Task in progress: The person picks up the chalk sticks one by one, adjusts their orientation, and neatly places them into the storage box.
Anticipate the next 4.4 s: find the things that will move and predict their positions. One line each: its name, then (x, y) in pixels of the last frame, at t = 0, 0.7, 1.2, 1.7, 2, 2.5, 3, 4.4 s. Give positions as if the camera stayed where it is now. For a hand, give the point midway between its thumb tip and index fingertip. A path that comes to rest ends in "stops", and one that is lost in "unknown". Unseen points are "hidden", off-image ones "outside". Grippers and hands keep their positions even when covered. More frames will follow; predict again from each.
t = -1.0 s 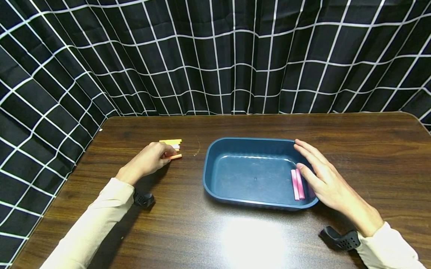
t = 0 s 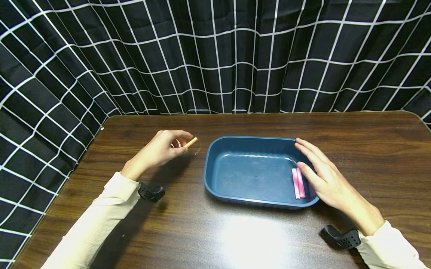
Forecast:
orange chalk stick: (187, 145) (214, 149) (231, 153) (240, 156) (247, 159) (257, 162) (264, 166) (282, 182)
left hand: (201, 143) (227, 147) (241, 151) (250, 153) (257, 154) (266, 156) (272, 158) (285, 169)

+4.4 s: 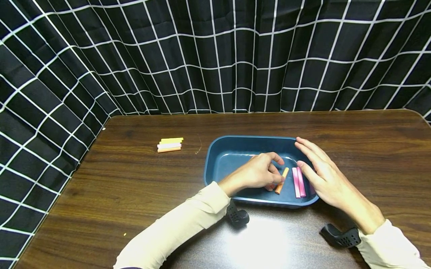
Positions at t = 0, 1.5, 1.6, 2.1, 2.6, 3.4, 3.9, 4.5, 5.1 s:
orange chalk stick: (282, 181) (290, 183) stops
left hand: (285, 169) (266, 157) (264, 156) (248, 149) (232, 145) (209, 145) (200, 144) (195, 144) (190, 147)

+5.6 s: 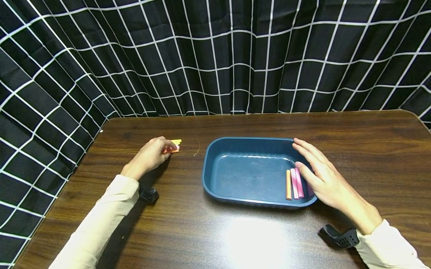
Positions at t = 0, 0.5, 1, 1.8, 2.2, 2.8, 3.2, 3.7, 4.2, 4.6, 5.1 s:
orange chalk stick: (169, 152) (169, 154) (170, 155) (180, 154) (187, 151) (195, 151) (206, 151) (219, 152) (229, 157) (236, 159) (246, 161)
left hand: (186, 150) (186, 152) (186, 152) (194, 152) (201, 149) (210, 148) (222, 148) (233, 151) (240, 154) (247, 156) (256, 157)

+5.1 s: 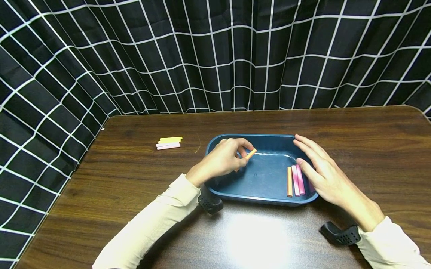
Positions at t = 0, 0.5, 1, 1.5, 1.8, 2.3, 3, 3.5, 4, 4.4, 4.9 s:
orange chalk stick: (246, 158) (253, 164) (259, 168) (262, 172) (276, 181) (283, 183) stops
left hand: (257, 154) (262, 158) (268, 161) (270, 164) (273, 165) (272, 161) (248, 146) (230, 142) (217, 142) (206, 138) (199, 140)

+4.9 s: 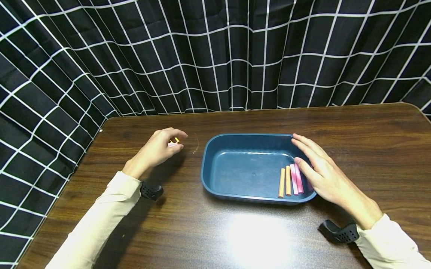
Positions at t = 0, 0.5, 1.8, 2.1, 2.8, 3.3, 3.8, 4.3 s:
pale pink chalk stick: (167, 147) (167, 147) (170, 151) (171, 154) (180, 146) (186, 142) (196, 141) (212, 141)
left hand: (197, 140) (192, 143) (187, 150) (188, 151) (197, 145) (204, 140) (213, 138) (225, 138)

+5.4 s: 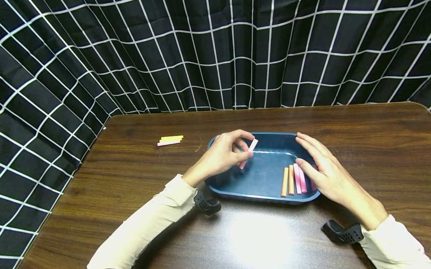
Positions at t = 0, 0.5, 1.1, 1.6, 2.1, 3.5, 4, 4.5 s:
pale pink chalk stick: (249, 154) (264, 162) (269, 170) (268, 173) (269, 176) (279, 181) stops
left hand: (259, 147) (274, 152) (279, 160) (278, 163) (277, 164) (235, 136) (206, 132) (191, 137)

